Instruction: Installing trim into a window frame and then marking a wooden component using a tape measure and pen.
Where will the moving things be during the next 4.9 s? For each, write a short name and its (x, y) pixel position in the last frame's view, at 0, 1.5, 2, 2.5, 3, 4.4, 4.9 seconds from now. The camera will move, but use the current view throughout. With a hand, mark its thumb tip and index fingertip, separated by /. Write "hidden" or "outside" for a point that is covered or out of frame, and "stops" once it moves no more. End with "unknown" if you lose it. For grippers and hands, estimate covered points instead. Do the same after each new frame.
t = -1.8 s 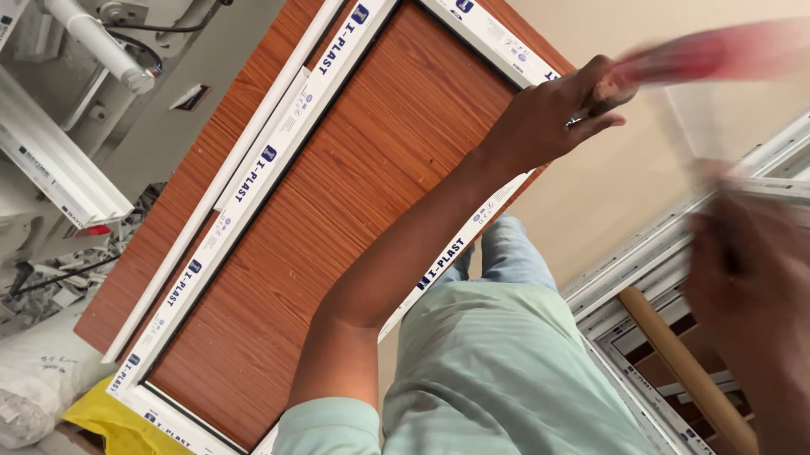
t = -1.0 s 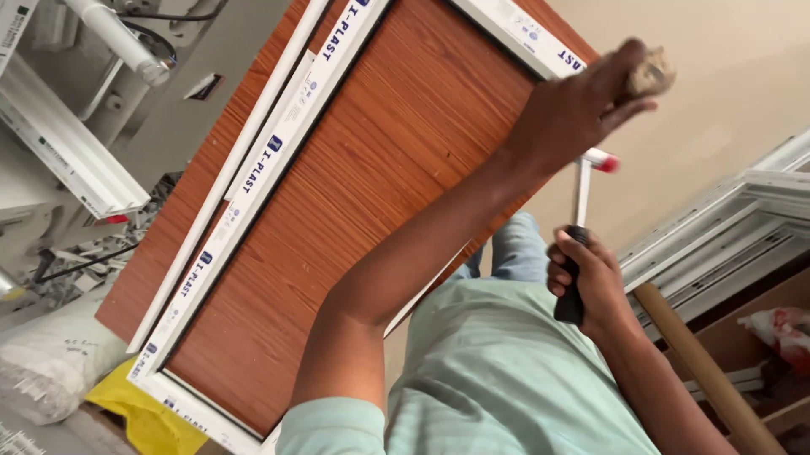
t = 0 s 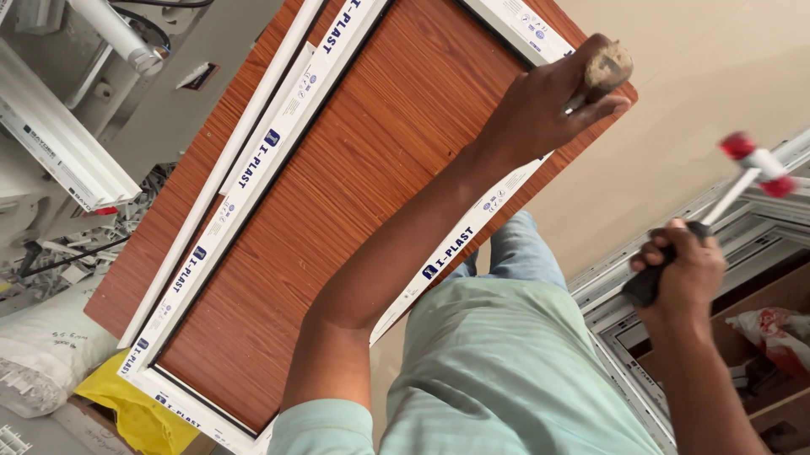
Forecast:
red-tipped mallet with black grip: (711, 217) (613, 115) (626, 122) (631, 123) (626, 119) (622, 118) (420, 172)
wooden-handled chisel: (590, 83) (587, 124) (598, 126) (604, 128) (598, 130) (599, 123) (405, 197)
long white trim strip: hidden (505, 134) (486, 220) (425, 272) (265, 234) (308, 138) (283, 75)
white I-PLAST window frame: (344, 200) (344, 200) (368, 217) (377, 215) (373, 191) (368, 222) (338, 211)
left hand: (630, 102)/(611, 51) (497, 122)/(470, 110) (532, 174)/(507, 174) (513, 156)/(486, 155) (286, 42)/(255, 26) (302, 135)/(288, 116) (376, 203)/(354, 180)
right hand: (668, 224)/(670, 226) (550, 141)/(584, 141) (567, 141)/(606, 144) (572, 139)/(610, 141) (569, 139)/(606, 142) (569, 147)/(607, 139) (414, 212)/(424, 194)

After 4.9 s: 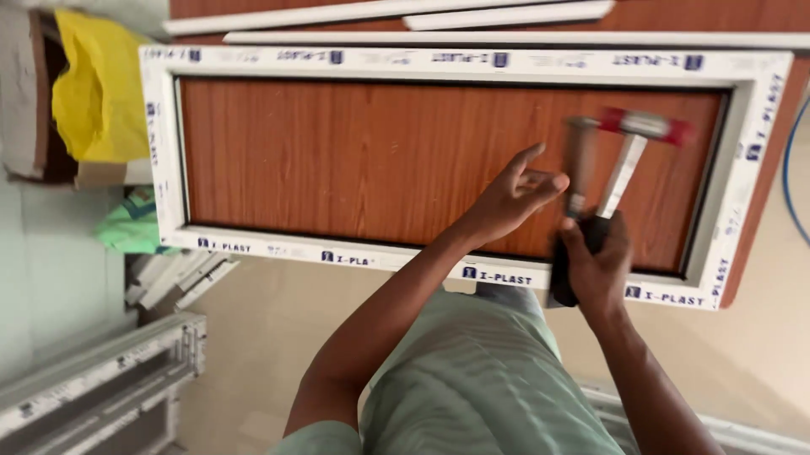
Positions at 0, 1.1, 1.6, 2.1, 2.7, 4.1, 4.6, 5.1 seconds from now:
red-tipped mallet with black grip: (611, 200) (240, 241) (221, 242) (213, 244) (174, 253) (176, 267) (207, 263) (297, 275)
wooden-handled chisel: (573, 202) (155, 242) (151, 237) (157, 237) (155, 233) (79, 226) (178, 244) (282, 262)
left hand: (562, 184)/(539, 145) (176, 249)/(160, 239) (169, 238)/(151, 232) (177, 243)/(157, 235) (176, 235)/(152, 231) (53, 198)/(73, 215) (163, 227)/(188, 220) (198, 194)/(190, 180)
right hand: (567, 219)/(588, 216) (230, 258)/(243, 257) (214, 259)/(225, 259) (206, 263)/(218, 261) (171, 278)/(183, 275) (164, 293)/(184, 271) (197, 285)/(208, 282) (279, 295)/(288, 293)

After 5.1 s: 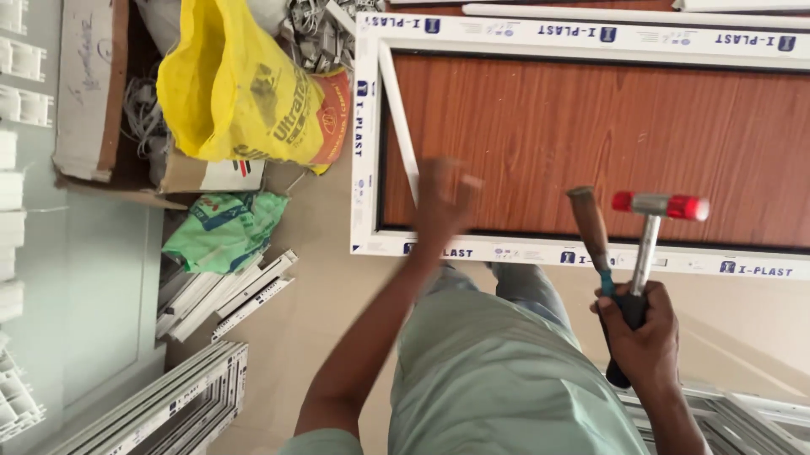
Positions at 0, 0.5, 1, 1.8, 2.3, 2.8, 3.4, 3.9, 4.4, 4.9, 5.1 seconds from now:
red-tipped mallet with black grip: (643, 272) (735, 258) (809, 259) (737, 378) outside outside outside outside hidden hidden hidden
wooden-handled chisel: (600, 259) (692, 244) (770, 243) (724, 346) outside outside outside outside hidden hidden hidden
short white trim strip: (400, 124) (452, 123) (701, 15) outside stops
left hand: (476, 183)/(462, 167) (471, 139)/(457, 131) (688, 13)/outside (756, 172)/(782, 154) (652, 337)/(673, 337) (527, 374)/(547, 364) (476, 396)/(483, 369) (467, 397)/(474, 372) (465, 394)/(475, 371) (495, 353)/(497, 327) (521, 345)/(523, 324)
right hand: (605, 298)/(621, 295) (699, 284)/(709, 280) (773, 276)/(784, 275) (709, 375)/(712, 380) outside outside outside outside (459, 428)/(455, 420) (515, 429)/(517, 429) (527, 370)/(538, 365)

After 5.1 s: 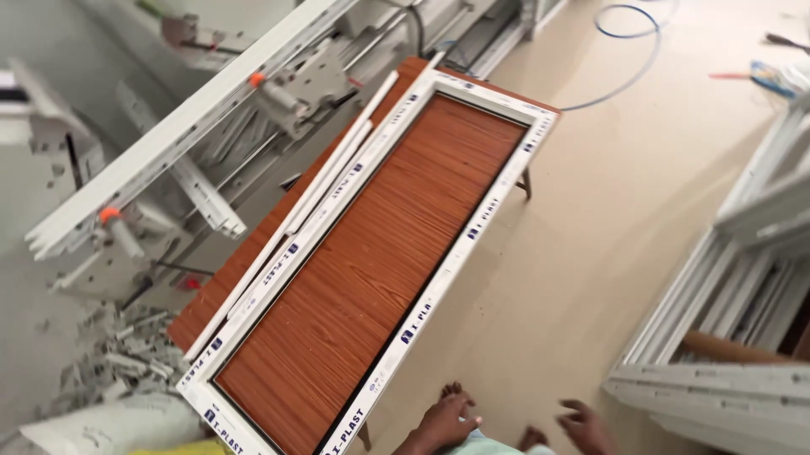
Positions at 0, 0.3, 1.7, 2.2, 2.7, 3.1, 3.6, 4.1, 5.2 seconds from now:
black air blow gun with blue hose: hidden hidden hidden (427, 63) (431, 69) (424, 45) (426, 14) (392, 38) (286, 134)
left hand: (478, 420)/(469, 403) (502, 366)/(498, 352) (361, 153)/(321, 150) (361, 152)/(319, 159) (360, 151)/(319, 155) (362, 140)/(318, 148) (358, 145)/(326, 153) (357, 147)/(325, 156) (357, 152)/(323, 159)
right hand: (558, 417)/(562, 401) (548, 367)/(547, 351) (486, 25)/(485, 9) (446, 67)/(437, 47) (438, 69)/(436, 65) (430, 48)/(431, 42) (432, 18)/(430, 16) (397, 43)/(398, 38) (290, 138)/(284, 133)

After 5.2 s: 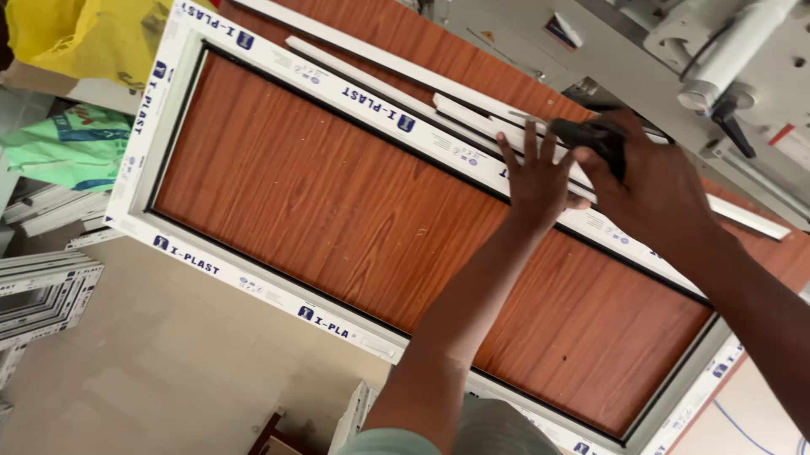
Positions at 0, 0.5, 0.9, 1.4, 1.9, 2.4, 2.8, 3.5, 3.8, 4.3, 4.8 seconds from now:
black air blow gun with blue hose: (592, 139) (526, 115) (513, 123) (462, 105) (445, 82) (713, 208) (781, 289) outside outside (739, 284) (708, 246)
left hand: (585, 210)/(574, 146) (582, 197)/(568, 132) (566, 158)/(558, 130) (574, 165)/(564, 142) (568, 177)/(553, 137) (588, 214)/(583, 144) (585, 213)/(578, 143) stops
right hand: (582, 153)/(603, 122) (517, 129)/(530, 103) (509, 142)/(520, 114) (458, 122)/(471, 95) (436, 100)/(446, 75) (696, 221)/(710, 208) (764, 302)/(786, 291) outside outside (723, 290)/(738, 280) (696, 251)/(701, 243)

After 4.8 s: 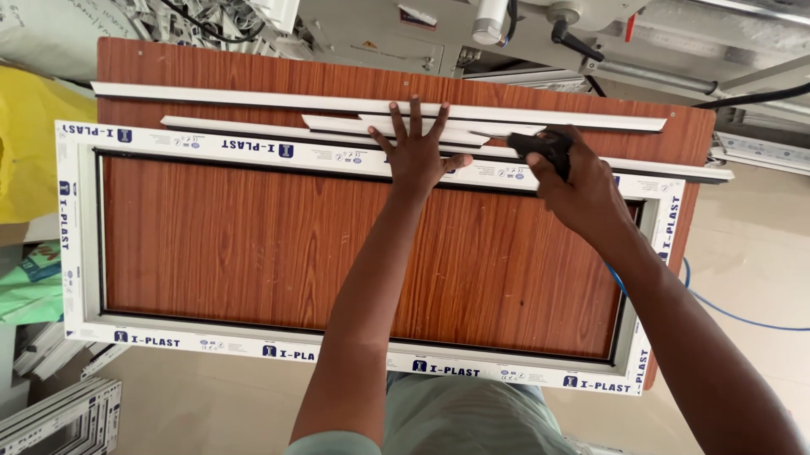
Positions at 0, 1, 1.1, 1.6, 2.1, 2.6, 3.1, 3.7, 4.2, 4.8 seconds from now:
black air blow gun with blue hose: (542, 148) (731, 271) (734, 259) (700, 245) (678, 355) (666, 421) (569, 418) (543, 366) (558, 239) (303, 202)
left hand: (473, 163)/(445, 106) (485, 178)/(472, 128) (497, 206)/(489, 161) (465, 266)/(459, 226) (424, 306)/(409, 270) (403, 357)/(386, 325) (336, 363)/(316, 335) (172, 303)/(136, 282) (93, 267)/(64, 242) (91, 269)/(65, 245)
right hand: (534, 156)/(543, 147) (712, 273)/(729, 266) (721, 265)/(738, 257) (688, 251)/(706, 242) (666, 360)/(680, 350) (650, 429)/(665, 414) (553, 427)/(564, 409) (553, 383)/(543, 376) (552, 241)/(557, 245) (287, 206)/(303, 204)

